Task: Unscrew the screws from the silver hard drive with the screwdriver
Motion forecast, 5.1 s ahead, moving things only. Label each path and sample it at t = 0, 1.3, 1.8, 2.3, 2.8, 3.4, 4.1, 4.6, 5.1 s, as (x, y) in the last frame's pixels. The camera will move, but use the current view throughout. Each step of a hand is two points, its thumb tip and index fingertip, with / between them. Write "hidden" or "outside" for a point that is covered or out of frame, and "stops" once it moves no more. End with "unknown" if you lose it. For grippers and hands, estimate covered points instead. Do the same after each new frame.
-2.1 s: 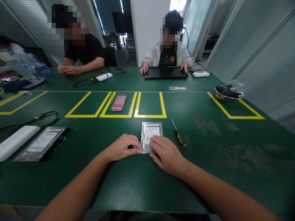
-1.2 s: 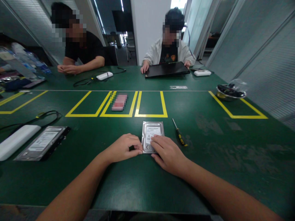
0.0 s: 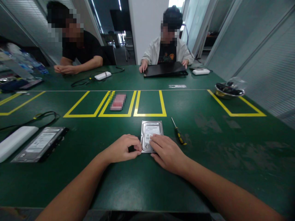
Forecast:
black and yellow screwdriver: (178, 133) (176, 127) (176, 124) (168, 123) (169, 121) (169, 130) (168, 120) (154, 131) (154, 133)
right hand: (153, 154)/(149, 144) (177, 134)/(176, 130) (178, 131)/(177, 128) (172, 131)/(167, 128) (170, 132)/(165, 123) (167, 134)/(164, 126) (164, 122)/(168, 119) (155, 128)/(157, 125) (153, 131)/(156, 128)

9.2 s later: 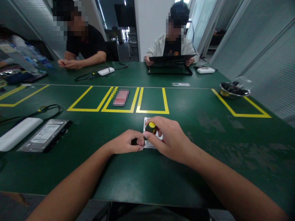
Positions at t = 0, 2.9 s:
black and yellow screwdriver: (149, 129) (145, 135)
right hand: (146, 133)/(145, 128) (148, 137)/(137, 133)

